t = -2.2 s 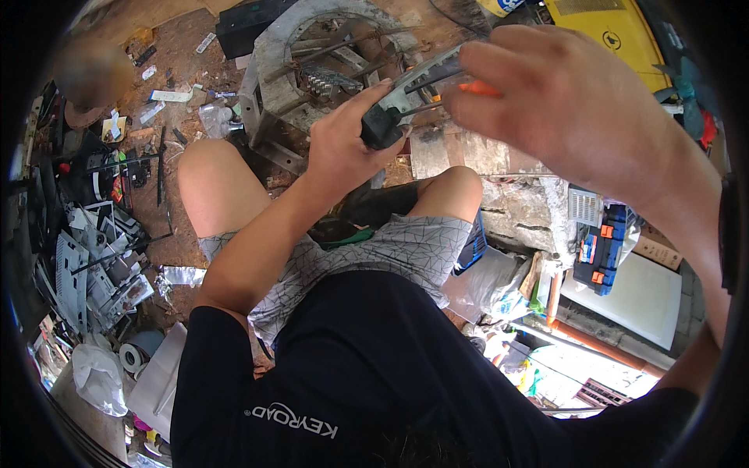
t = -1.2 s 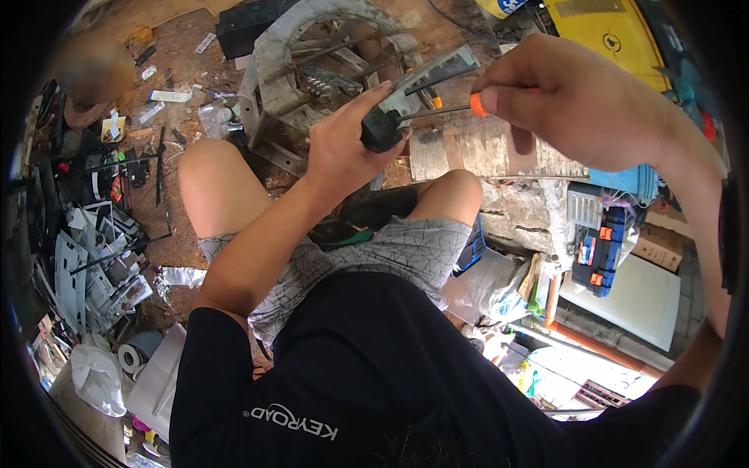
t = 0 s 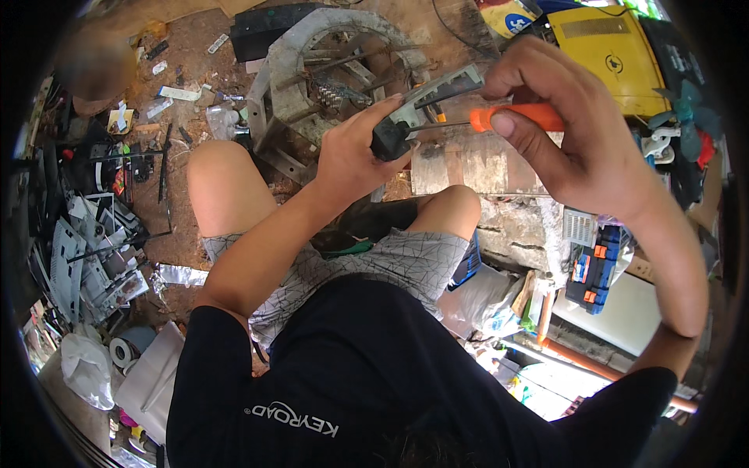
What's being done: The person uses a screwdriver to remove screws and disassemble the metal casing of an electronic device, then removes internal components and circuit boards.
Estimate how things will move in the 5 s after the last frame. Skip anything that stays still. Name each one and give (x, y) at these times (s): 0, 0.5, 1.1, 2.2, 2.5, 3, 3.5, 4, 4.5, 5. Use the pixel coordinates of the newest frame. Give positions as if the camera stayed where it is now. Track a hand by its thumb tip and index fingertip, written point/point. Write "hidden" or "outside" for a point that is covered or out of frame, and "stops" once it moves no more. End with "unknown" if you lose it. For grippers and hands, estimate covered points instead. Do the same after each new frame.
orange-handled screwdriver: (481, 119) (479, 122) (495, 125) (462, 129) (487, 129) (486, 129) (483, 123) (486, 122) (493, 121) (568, 78)
right hand: (496, 125)/(497, 90) (510, 117)/(509, 96) (502, 119)/(514, 118) (508, 143)/(468, 100) (510, 139)/(508, 109) (518, 143)/(506, 103) (512, 142)/(498, 80) (514, 147)/(502, 78) (521, 140)/(507, 70) (574, 93)/(577, 68)

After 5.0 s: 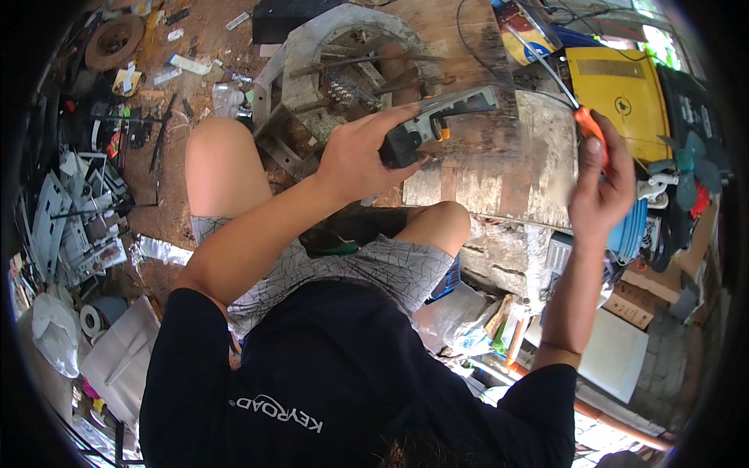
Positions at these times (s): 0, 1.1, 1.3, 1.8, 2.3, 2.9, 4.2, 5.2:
orange-handled screwdriver: (580, 112) (530, 101) (536, 112) (530, 147) hidden hidden outside (394, 170)
long black plastic front panel: (399, 146) (294, 125) (298, 129) (347, 185) (296, 150) (311, 149) (324, 150) (305, 139)
gray metal casing plate: (454, 105) (430, 70) (435, 69) (449, 70) (538, 91) outside hidden hidden
small circuit board: hidden hidden (345, 145) (387, 203) (350, 169) hidden hidden (345, 143)
left hand: (412, 158)/(413, 106) (262, 97)/(234, 51) (238, 88)/(223, 49) (317, 168)/(304, 108) (228, 119)/(240, 102) (287, 113)/(285, 103) (277, 102)/(284, 102) (239, 118)/(253, 114)
right hand: (585, 128)/(590, 104) (542, 90)/(538, 85) (531, 112)/(525, 108) (529, 144)/(519, 135) (584, 175)/(573, 151) outside outside (402, 177)/(398, 169)

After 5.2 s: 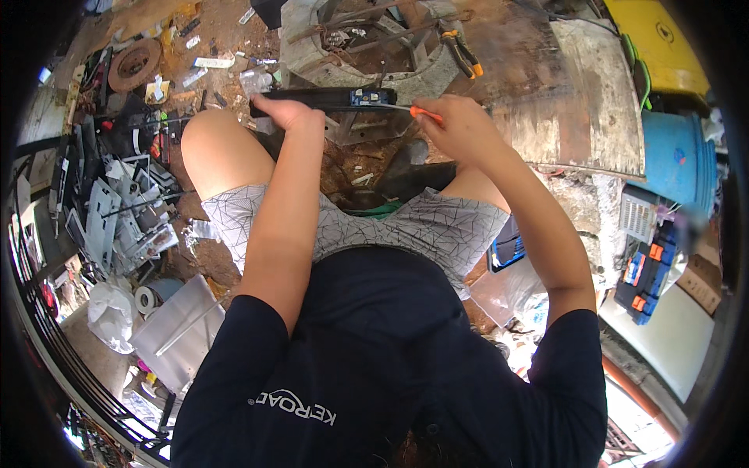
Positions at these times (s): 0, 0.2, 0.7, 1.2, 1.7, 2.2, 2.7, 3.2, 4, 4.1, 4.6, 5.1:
orange-handled screwdriver: (414, 110) (405, 95) (404, 88) (386, 77) (387, 80) (388, 83) (371, 82) (377, 80) (386, 76) (383, 75) (389, 43) (427, 104)
left hand: (251, 91)/(274, 87) (253, 89)/(282, 89) (256, 86)/(287, 85) (257, 94)/(287, 92) (261, 90)/(296, 95) (259, 86)/(291, 91) (260, 86)/(292, 93) (257, 86)/(291, 86) (257, 85)/(291, 88) (258, 85)/(294, 88) (257, 84)/(293, 87) (256, 83)/(278, 81)
right hand: (423, 116)/(420, 108) (412, 100)/(408, 91) (410, 92)/(406, 82) (387, 79)/(395, 91) (404, 91)/(385, 89) (390, 81)/(399, 75) (376, 77)/(364, 61) (388, 81)/(371, 59) (393, 77)/(379, 51) (391, 76)/(374, 52) (404, 53)/(398, 42) (440, 111)/(430, 100)

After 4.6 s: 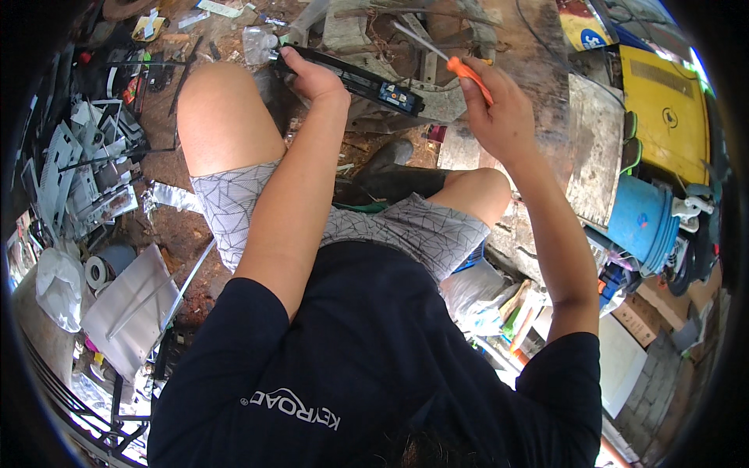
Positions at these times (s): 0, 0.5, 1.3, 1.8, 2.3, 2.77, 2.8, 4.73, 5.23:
orange-handled screwdriver: (454, 64) (455, 127) (437, 120) (443, 128) (445, 138) (471, 117) (468, 102) hidden (422, 327)
long black plastic front panel: (355, 80) (342, 78) (334, 80) (334, 79) (327, 80) (323, 79) (322, 80) (269, 35) (269, 28)
small circuit board: (398, 96) (393, 95) (387, 96) (388, 96) (387, 97) (382, 96) (382, 96) hidden (431, 306)
left hand: (280, 48)/(308, 60) (278, 47)/(294, 50) (274, 48)/(298, 44) (276, 47)/(299, 50) (275, 46)/(297, 41) (276, 45)/(293, 41) (276, 44)/(291, 39) outside/(307, 1) outside/(312, 1)
right hand: (466, 81)/(462, 67) (465, 138)/(458, 123) (442, 134)/(450, 134) (447, 136)/(449, 129) (448, 145)/(446, 131) (454, 111)/(460, 101) (454, 94)/(462, 86) unknown

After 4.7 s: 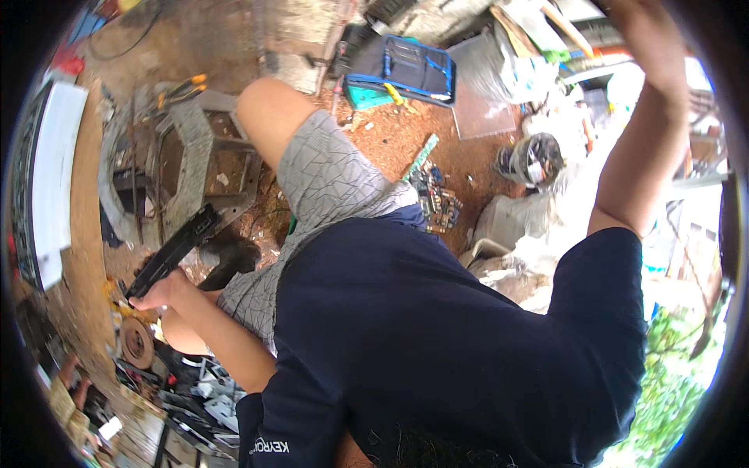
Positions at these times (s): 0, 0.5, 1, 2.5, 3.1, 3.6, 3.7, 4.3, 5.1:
orange-handled screwdriver: hidden (489, 166) (478, 155) (284, 113) (284, 80) outside outside (327, 11) (323, 38)
long black plastic front panel: (173, 252) (169, 250) (159, 251) (223, 434) (210, 358) (210, 358) (210, 358) (210, 373) hidden
small circuit board: hidden (464, 148) (450, 186) hidden hidden hidden hidden hidden hidden
left hand: (130, 301)/(134, 271) (130, 285)/(135, 261) (123, 290)/(129, 265) (252, 466)/(232, 440) (219, 355)/(229, 354) (207, 359)/(202, 373) (207, 361)/(196, 372) (203, 384)/(202, 393) (114, 279)/(105, 288)

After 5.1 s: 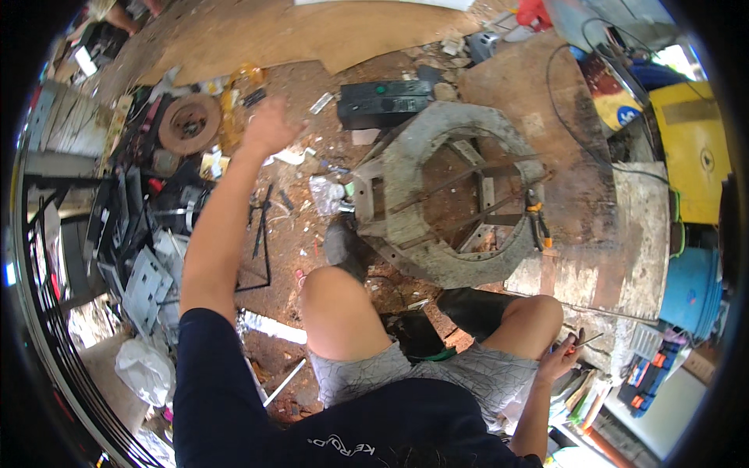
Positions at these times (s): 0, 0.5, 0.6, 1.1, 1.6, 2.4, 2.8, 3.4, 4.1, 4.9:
orange-handled screwdriver: (575, 346) (564, 355) (564, 354) (563, 351) (563, 352) (563, 353) (556, 344) (573, 342) (625, 349) (636, 314)
black electronic box with green sticker: (385, 90) (382, 90) (381, 83) (384, 91) (385, 93) (389, 72) (447, 20) (556, 301) (545, 282) (543, 280)
left hand: (301, 115)/(280, 93) (359, 94)/(346, 71) (358, 86)/(347, 65) (359, 97)/(350, 80) (358, 96)/(349, 81) (356, 76)/(352, 57) (366, 20)/outside (506, 290)/(533, 253) (498, 291)/(504, 224) (501, 298)/(506, 230)
right hand: (572, 338)/(581, 332) (562, 344)/(571, 335) (562, 344)/(571, 336) (562, 341)/(571, 333) (563, 342)/(571, 334) (563, 342)/(572, 334) (559, 334)/(568, 326) (571, 336)/(580, 322) (624, 357)/(632, 345) (637, 324)/(641, 307)

